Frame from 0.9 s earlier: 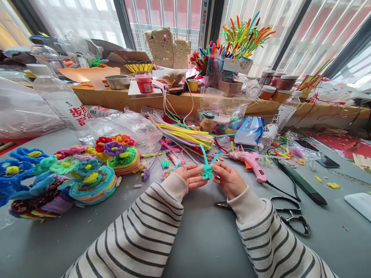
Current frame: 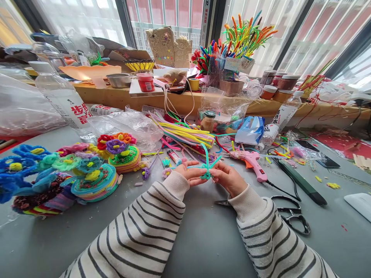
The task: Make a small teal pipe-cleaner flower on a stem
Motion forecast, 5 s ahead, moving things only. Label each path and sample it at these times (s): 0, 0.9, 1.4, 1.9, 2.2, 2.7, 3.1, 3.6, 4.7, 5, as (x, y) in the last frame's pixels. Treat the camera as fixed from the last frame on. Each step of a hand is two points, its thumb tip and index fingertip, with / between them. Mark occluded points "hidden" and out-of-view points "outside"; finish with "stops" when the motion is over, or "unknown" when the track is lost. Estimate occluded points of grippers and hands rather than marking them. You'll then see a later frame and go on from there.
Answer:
left hand: (207, 170)/(197, 162) (206, 170)/(190, 164) (207, 167)/(188, 161) (206, 169)/(190, 164) (206, 169)/(190, 163) (207, 167)/(188, 161) (208, 168)/(189, 162) stops
right hand: (209, 171)/(214, 174) (213, 171)/(208, 171) (210, 170)/(208, 170) (206, 169)/(208, 173) (209, 172)/(211, 175) (210, 168)/(210, 170) (211, 166)/(208, 166) (210, 167)/(208, 166) (214, 164)/(216, 160) (212, 166)/(210, 160)

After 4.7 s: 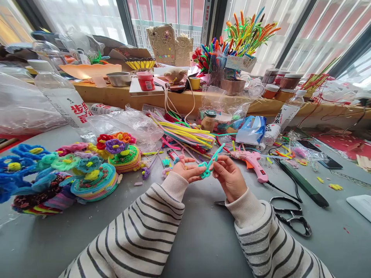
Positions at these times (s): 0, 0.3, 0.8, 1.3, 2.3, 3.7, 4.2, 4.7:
right hand: (214, 164)/(216, 160) (213, 167)/(210, 160) (213, 170)/(207, 165) (213, 172)/(202, 171) (214, 165)/(212, 170) (215, 169)/(209, 167) (213, 171)/(207, 170) (211, 171)/(205, 173)

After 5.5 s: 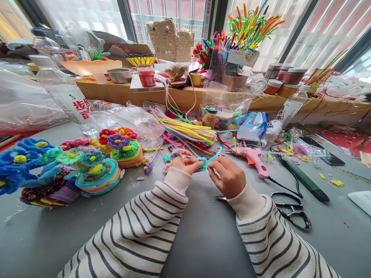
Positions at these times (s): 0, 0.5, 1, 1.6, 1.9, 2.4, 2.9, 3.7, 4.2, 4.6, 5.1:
left hand: (206, 163)/(189, 156) (206, 162)/(196, 156) (207, 161)/(190, 154) (208, 163)/(190, 155) (207, 162)/(190, 156) (207, 164)/(196, 162) (207, 162)/(189, 156) (208, 160)/(192, 156) (210, 163)/(196, 154) (209, 169)/(197, 158) (207, 162)/(196, 151)
right hand: (209, 167)/(208, 168) (207, 165)/(210, 169) (212, 164)/(214, 169) (214, 166)/(208, 166) (210, 165)/(209, 165) (211, 165)/(212, 169) (209, 163)/(208, 165) (211, 161)/(209, 166) (211, 162)/(213, 169) (220, 156)/(214, 166) (205, 169)/(204, 181)

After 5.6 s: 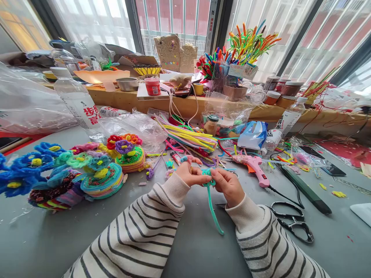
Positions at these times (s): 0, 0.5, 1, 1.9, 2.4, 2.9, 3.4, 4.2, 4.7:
teal pipe-cleaner flower: (208, 178) (211, 174) (211, 175) (212, 175) (211, 175) (210, 175) (207, 170) (209, 169) (206, 167)
left hand: (214, 178)/(200, 163) (216, 180)/(204, 161) (218, 178)/(210, 180) (217, 176)/(214, 177) (217, 178)/(214, 179) (217, 177)/(214, 177) (213, 170)/(209, 171) (208, 162)/(208, 164) (209, 164)/(204, 165)
right hand: (212, 170)/(214, 182) (215, 168)/(216, 181) (217, 168)/(218, 182) (217, 170)/(217, 182) (217, 171)/(216, 178) (216, 171)/(216, 178) (215, 166)/(214, 174) (216, 167)/(215, 175) (212, 169)/(211, 177)

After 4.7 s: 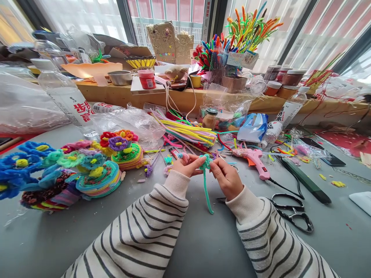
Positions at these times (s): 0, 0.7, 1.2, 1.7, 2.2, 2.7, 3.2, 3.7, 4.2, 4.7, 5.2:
teal pipe-cleaner flower: (205, 162) (205, 164) (207, 166) (208, 169) (208, 171) (207, 172) (209, 162) (204, 160) (200, 158) (200, 156) (208, 165)
left hand: (209, 159)/(203, 161) (209, 163)/(205, 163) (209, 161)/(204, 159) (209, 161)/(205, 161) (211, 162)/(203, 159) (210, 163)/(205, 160) (213, 170)/(204, 160) (207, 160)/(203, 160) (205, 156)/(200, 160) (204, 155)/(200, 158) (215, 164)/(209, 172)
right hand: (211, 164)/(211, 173) (210, 166)/(211, 174) (211, 165)/(211, 171) (209, 168)/(208, 172) (210, 167)/(210, 172) (209, 168)/(209, 174) (214, 163)/(211, 169) (205, 175)/(210, 178) (208, 173)/(212, 181) (218, 164)/(221, 185) (213, 164)/(213, 179)

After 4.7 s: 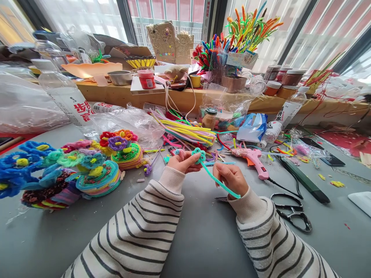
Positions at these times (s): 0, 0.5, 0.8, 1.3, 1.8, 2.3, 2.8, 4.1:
teal pipe-cleaner flower: (199, 156) (207, 165) (208, 167) (207, 166) (209, 172) (210, 177) (209, 172) (214, 178)
left hand: (203, 155)/(199, 158) (214, 164)/(208, 172) (214, 164)/(209, 173) (212, 165)/(206, 169) (217, 172)/(210, 172) (218, 177)/(211, 177) (216, 173)/(209, 173) (218, 178)/(215, 181)
right hand: (217, 164)/(220, 185) (212, 164)/(212, 179) (213, 163)/(215, 175) (214, 160)/(213, 172) (212, 163)/(213, 173) (211, 165)/(215, 172) (211, 162)/(213, 173) (213, 166)/(209, 177)

